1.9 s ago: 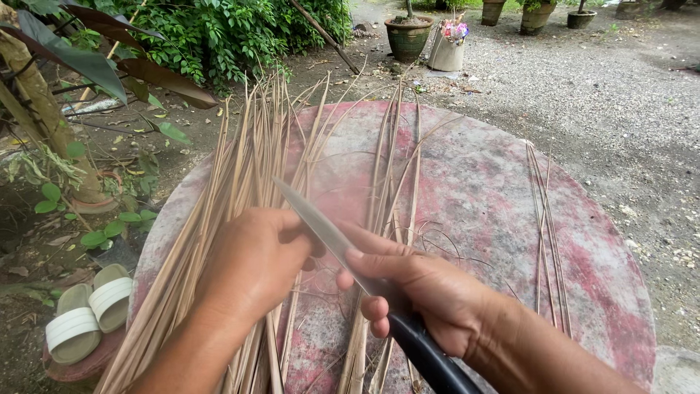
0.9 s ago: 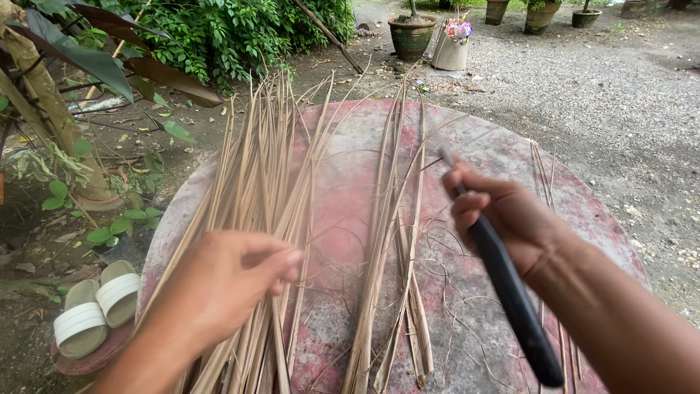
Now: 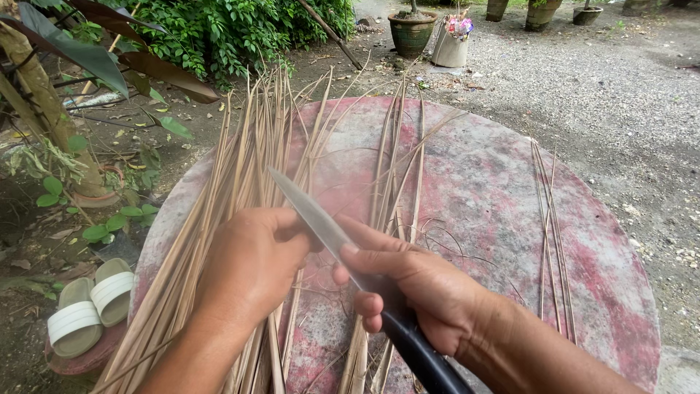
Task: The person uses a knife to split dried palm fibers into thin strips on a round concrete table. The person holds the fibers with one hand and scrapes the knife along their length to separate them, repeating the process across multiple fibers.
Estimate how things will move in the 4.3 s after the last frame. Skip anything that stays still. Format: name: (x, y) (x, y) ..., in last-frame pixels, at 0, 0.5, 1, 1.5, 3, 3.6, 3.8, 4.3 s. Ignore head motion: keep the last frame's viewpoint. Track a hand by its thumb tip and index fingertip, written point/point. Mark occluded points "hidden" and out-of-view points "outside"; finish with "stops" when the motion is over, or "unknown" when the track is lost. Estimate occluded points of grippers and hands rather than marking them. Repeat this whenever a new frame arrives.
black-handled knife: (370, 282) (444, 220) (367, 279) (425, 225) (417, 246) (415, 232) (423, 227) (403, 240)
thin palm midrib strip: (306, 230) (306, 238) (304, 228) (312, 234) (244, 132) (247, 135) (257, 144) (272, 191)
left hand: (317, 237)/(318, 235) (311, 243)/(300, 243) (319, 232)/(312, 230) (307, 247)/(301, 263) (259, 169)/(263, 166) (268, 135)/(256, 133) (288, 145)/(279, 145) (320, 182)/(316, 182)
right hand: (351, 255)/(332, 223) (430, 187)/(421, 166) (345, 249)/(327, 220) (408, 187)/(391, 165) (397, 208)/(385, 209) (393, 198)/(384, 201) (395, 192)/(393, 201) (384, 209)/(364, 192)

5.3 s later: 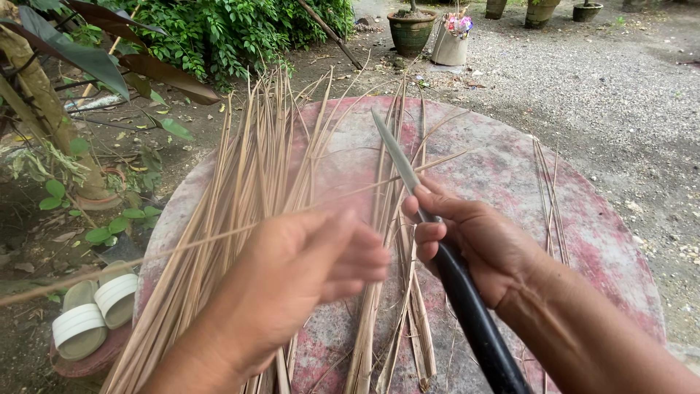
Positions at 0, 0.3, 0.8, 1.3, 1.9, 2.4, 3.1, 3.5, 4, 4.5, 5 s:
black-handled knife: (435, 228) (416, 249) (417, 255) (439, 236) (473, 243) (445, 252) (410, 247) (428, 231) (442, 225) (449, 230) (447, 232)
thin palm midrib strip: (268, 222) (296, 234) (300, 247) (297, 257) (281, 262) (295, 229) (299, 239) (303, 251) (302, 258) stops
left hand: (347, 211)/(370, 231) (356, 176)/(359, 180) (364, 219)/(363, 236) (355, 235)/(355, 254) (324, 245)/(327, 260) (332, 211)/(337, 217) (347, 213)/(359, 202) (358, 223)/(365, 214) (357, 234)/(363, 239) (347, 246)/(355, 251) (347, 244)/(353, 246)
right hand: (422, 195)/(413, 179) (399, 211)/(389, 194) (407, 220)/(402, 207) (424, 204)/(413, 199) (452, 204)/(442, 194) (442, 210)/(431, 211) (401, 218)/(386, 190) (416, 192)/(401, 188) (423, 182)/(419, 188) (429, 187)/(421, 178) (437, 191)/(433, 191)

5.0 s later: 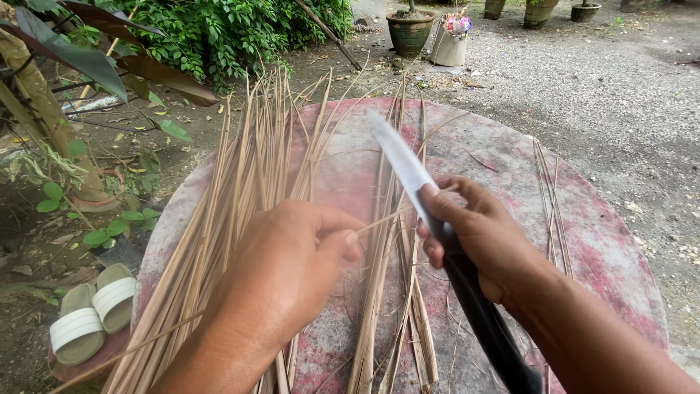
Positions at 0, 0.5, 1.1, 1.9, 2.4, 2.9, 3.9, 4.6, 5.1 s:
black-handled knife: (445, 234) (448, 231) (440, 229) (449, 234) (429, 248) (437, 241) (430, 245) (428, 247) (443, 229)
thin palm midrib strip: (295, 265) (291, 257) (298, 260) (297, 261) (302, 250) (298, 243) stops
left hand: (345, 248)/(351, 250) (337, 227)/(349, 223) (355, 224)/(362, 228) (336, 249)/(345, 255) (353, 226)/(359, 224) (345, 225)/(351, 226) (374, 208)/(374, 208) (347, 214)/(353, 217) (350, 215)/(351, 205)
right hand: (435, 194)/(431, 194) (436, 192)/(422, 196) (429, 191)/(419, 190) (441, 198)/(430, 189) (416, 212)/(400, 196) (428, 205)/(412, 191) (415, 214)/(403, 193) (413, 205)/(418, 161) (433, 191)/(421, 177)

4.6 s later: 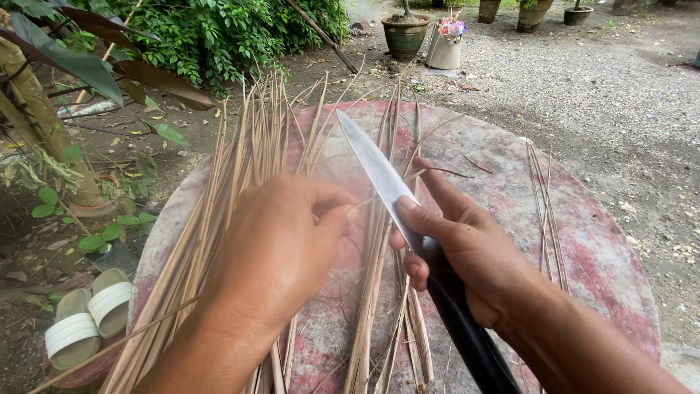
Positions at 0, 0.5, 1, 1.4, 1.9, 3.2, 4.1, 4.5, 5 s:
black-handled knife: (424, 247) (438, 230) (410, 247) (431, 227) (441, 217) (459, 227) (393, 265) (427, 233) (428, 231)
left hand: (343, 216)/(349, 218) (345, 216)/(347, 207) (345, 211)/(351, 211) (357, 203)/(361, 203) (353, 210)/(358, 213) (355, 223)/(362, 223) (352, 200)/(354, 196) (350, 211)/(352, 204) (339, 212)/(344, 204)
right hand: (409, 206)/(414, 163) (428, 192)/(417, 179) (393, 212)/(382, 187) (411, 190)/(393, 174) (430, 171)/(416, 158) (448, 185)/(426, 180) (384, 230)/(365, 199) (416, 191)/(399, 176) (414, 195)/(414, 153)

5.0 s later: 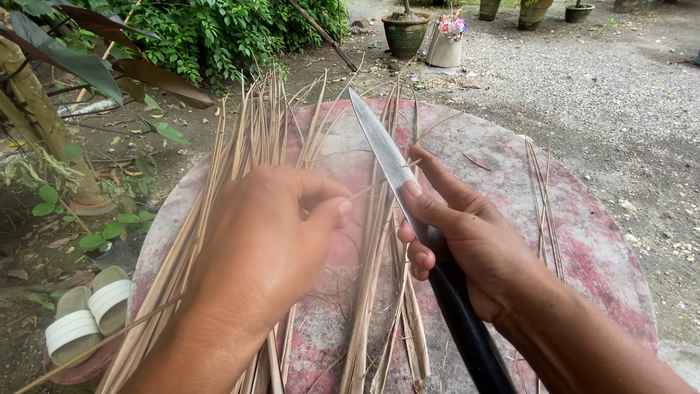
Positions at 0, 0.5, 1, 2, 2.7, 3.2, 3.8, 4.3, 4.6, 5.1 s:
black-handled knife: (427, 230) (446, 220) (396, 270) (445, 228) (475, 218) (437, 243) (476, 266) (489, 322) (496, 339) (441, 321)
thin palm midrib strip: (287, 234) (279, 234) (287, 238) (289, 249) (286, 250) (300, 254) (298, 256) (359, 252) (385, 250) (419, 248)
left hand: (337, 210)/(342, 203) (329, 217)/(331, 211) (332, 214)/(339, 217) (346, 224)/(344, 219) (339, 225)/(337, 217) (362, 222)/(359, 216) (358, 263)/(359, 266) (435, 249)/(442, 215) (429, 282)/(434, 257) (417, 277)/(425, 263)
right hand: (413, 194)/(413, 152) (436, 183)/(424, 164) (391, 233)/(406, 169) (436, 188)/(425, 152) (457, 165)/(439, 150) (422, 196)/(405, 179) (438, 234)/(428, 231) (474, 275)/(471, 283) (500, 292)/(492, 299) (441, 276)/(432, 284)

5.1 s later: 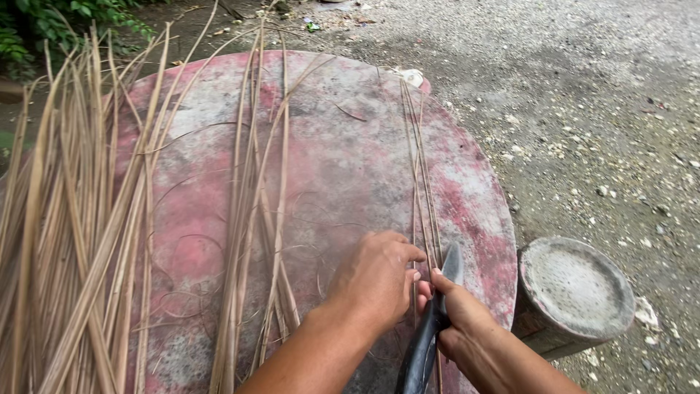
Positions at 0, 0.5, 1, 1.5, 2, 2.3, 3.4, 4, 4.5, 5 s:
black-handled knife: (435, 315) (424, 303) (391, 319) (378, 318) (357, 308) (347, 306) (350, 300) (376, 266) (415, 220) (409, 205)
thin palm midrib strip: (415, 246) (482, 240) stops
dried palm frond piece with joined leaflets: (98, 263) (98, 263) (98, 263) (238, 250) (293, 223) (311, 211) (344, 227) (361, 216) (364, 188) (367, 175)
left hand: (412, 275)/(420, 260) (386, 275)/(392, 258) (220, 322)/(207, 292) (209, 354)/(192, 330) (301, 274)/(293, 258) (321, 229)/(326, 217) (269, 391)/(277, 389) (296, 332)/(310, 339) (316, 237)/(337, 245) (339, 197)/(353, 216)
right hand: (436, 270)/(426, 278) (417, 262)/(416, 269) (378, 286)/(372, 295) (365, 291)/(361, 301) (334, 256)/(331, 279) (317, 260)/(316, 280) (327, 254)/(332, 267) (364, 218)/(358, 230) (396, 162)/(389, 178) (400, 153)/(390, 174)

